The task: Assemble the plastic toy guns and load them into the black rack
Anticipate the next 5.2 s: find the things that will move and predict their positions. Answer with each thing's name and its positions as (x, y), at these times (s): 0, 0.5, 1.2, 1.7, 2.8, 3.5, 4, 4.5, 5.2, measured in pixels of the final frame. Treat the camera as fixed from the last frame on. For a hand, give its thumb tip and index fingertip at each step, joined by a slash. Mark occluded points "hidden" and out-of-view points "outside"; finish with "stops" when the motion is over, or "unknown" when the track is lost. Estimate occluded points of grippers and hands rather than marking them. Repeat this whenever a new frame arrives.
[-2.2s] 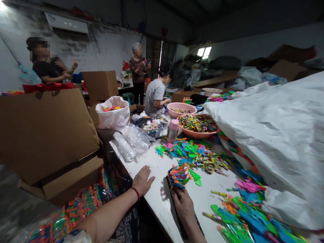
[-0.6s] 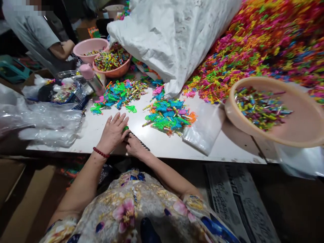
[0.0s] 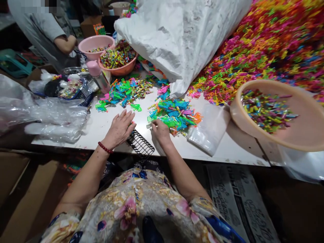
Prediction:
black plastic rack: (139, 142) (138, 142) (137, 144) (137, 144) (141, 139) (141, 136) (146, 136) (145, 136) (148, 136)
blue toy gun: hidden hidden hidden hidden hidden (146, 122) (136, 133) (136, 134) (137, 129)
left hand: (134, 125)/(135, 115) (133, 125)/(136, 116) (132, 126)/(137, 116) (133, 126)/(137, 116) (133, 126)/(137, 115) (136, 125)/(138, 115) (135, 121)/(138, 115) (135, 122)/(139, 115) (139, 132)/(144, 124)
right hand: (152, 124)/(151, 125) (149, 127)/(151, 129) (138, 131)/(135, 129) (138, 131)/(135, 128) (146, 116)/(143, 114) (142, 129)/(142, 129) (134, 138)/(132, 139) (135, 140)/(133, 139) (132, 136)/(132, 136)

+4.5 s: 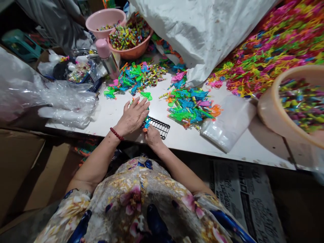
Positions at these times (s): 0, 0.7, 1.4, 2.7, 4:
black plastic rack: (156, 126) (159, 127) (151, 129) (146, 130) (147, 132)
blue toy gun: (147, 124) (148, 119) (141, 119) hidden hidden
left hand: (147, 111)/(150, 104) (150, 122)/(156, 114) (140, 120)/(152, 109) (142, 115)/(145, 100) (137, 120)/(146, 102)
right hand: (144, 130)/(142, 129) (141, 126)/(141, 125) (179, 122)/(176, 121) (145, 118)/(143, 116) (144, 118)/(139, 115)

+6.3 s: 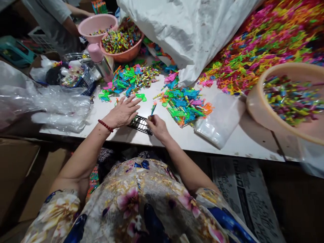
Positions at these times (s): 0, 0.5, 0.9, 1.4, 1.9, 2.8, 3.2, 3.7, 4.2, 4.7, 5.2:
black plastic rack: (140, 124) (144, 124) (145, 124) (146, 124) (145, 124) (144, 125) (145, 125) (147, 124) (148, 124) (147, 125) (146, 126)
blue toy gun: (153, 111) (135, 121) (135, 120) (136, 118) (135, 118) hidden hidden hidden hidden hidden hidden
green toy gun: hidden hidden hidden hidden (178, 113) (145, 104) (143, 108) (137, 112) (137, 115) (139, 110) (135, 116)
left hand: (137, 113)/(142, 108) (137, 111)/(141, 107) (137, 112)/(142, 108) (139, 120)/(144, 112) (140, 121)/(141, 112) (137, 118)/(142, 99) (135, 118)/(143, 99) (135, 118)/(145, 99) (137, 119)/(149, 101) (137, 116)/(144, 101) (140, 118)/(144, 100)
right hand: (148, 120)/(148, 118) (133, 127)/(132, 126) (132, 126)/(132, 126) (132, 126)/(131, 125) (176, 121)/(175, 120) (141, 113)/(141, 112) (140, 114)/(138, 110) (141, 115)/(137, 113) (141, 115)/(137, 113) (141, 115)/(137, 113) (136, 117)/(135, 115)

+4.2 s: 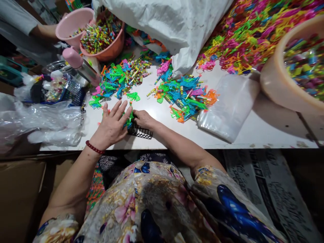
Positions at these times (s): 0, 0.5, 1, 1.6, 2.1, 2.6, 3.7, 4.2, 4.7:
green toy gun: hidden hidden hidden hidden hidden (176, 115) (145, 105) (145, 112) (137, 133)
left hand: (128, 126)/(135, 105) (128, 122)/(132, 105) (131, 124)/(131, 104) (125, 122)/(129, 109) (132, 119)/(132, 114) (133, 123)/(136, 118) (132, 119)/(135, 109) (131, 114)/(135, 105) (131, 114)/(136, 104)
right hand: (134, 118)/(130, 116) (135, 118)/(130, 117) (129, 122)/(128, 119) (130, 122)/(128, 122) (194, 109)/(194, 107) (186, 119)/(182, 114) (157, 110)/(154, 110) (144, 121)/(145, 118) (136, 134)/(133, 130)

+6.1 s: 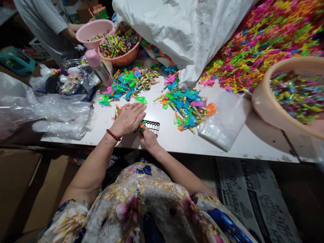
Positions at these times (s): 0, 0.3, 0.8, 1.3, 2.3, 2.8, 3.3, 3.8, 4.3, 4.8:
black plastic rack: (149, 128) (150, 127) (152, 127) (147, 131) (148, 132) (149, 134) (147, 134) (147, 135) (144, 135) (142, 134)
green toy gun: hidden hidden hidden hidden (152, 117) (144, 120) (141, 120) (141, 123) (138, 123) (136, 122)
left hand: (144, 114)/(148, 107) (144, 114)/(148, 107) (147, 121)/(149, 109) (142, 127)/(143, 124) (143, 127)/(147, 110) (138, 126)/(147, 108) (139, 127)/(146, 106) (139, 123)/(144, 104) (143, 126)/(145, 107) (136, 123)/(144, 107)
right hand: (139, 132)/(137, 132) (138, 132)/(137, 132) (137, 132)/(135, 130) (182, 129)/(177, 123) (150, 122)/(149, 120) (144, 123)/(139, 122) (141, 124)/(138, 121) (142, 124)/(138, 122) (138, 124)/(136, 123) (138, 124)/(134, 123)

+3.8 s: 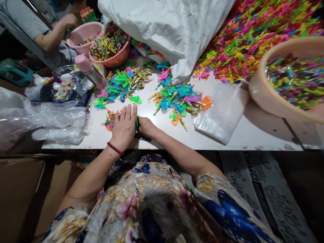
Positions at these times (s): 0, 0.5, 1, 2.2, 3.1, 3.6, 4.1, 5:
black plastic rack: (141, 135) (138, 136) (137, 135) (135, 131) (139, 127) (140, 127) (138, 131) (137, 135)
orange toy gun: (176, 119) (176, 119) (176, 119) (146, 123) (137, 132) hidden hidden hidden
left hand: (133, 124)/(136, 105) (137, 126)/(137, 107) (130, 125)/(136, 108) (136, 118)/(137, 121) (137, 118)/(135, 125) (139, 125)/(137, 125) (136, 129)/(135, 128) (134, 133)/(135, 130)
right hand: (137, 125)/(133, 122) (133, 125)/(132, 124) (134, 125)/(131, 124) (139, 131)/(140, 132) (132, 133)/(133, 133) (132, 132)/(131, 129) (147, 117)/(146, 114) (147, 121)/(150, 120)

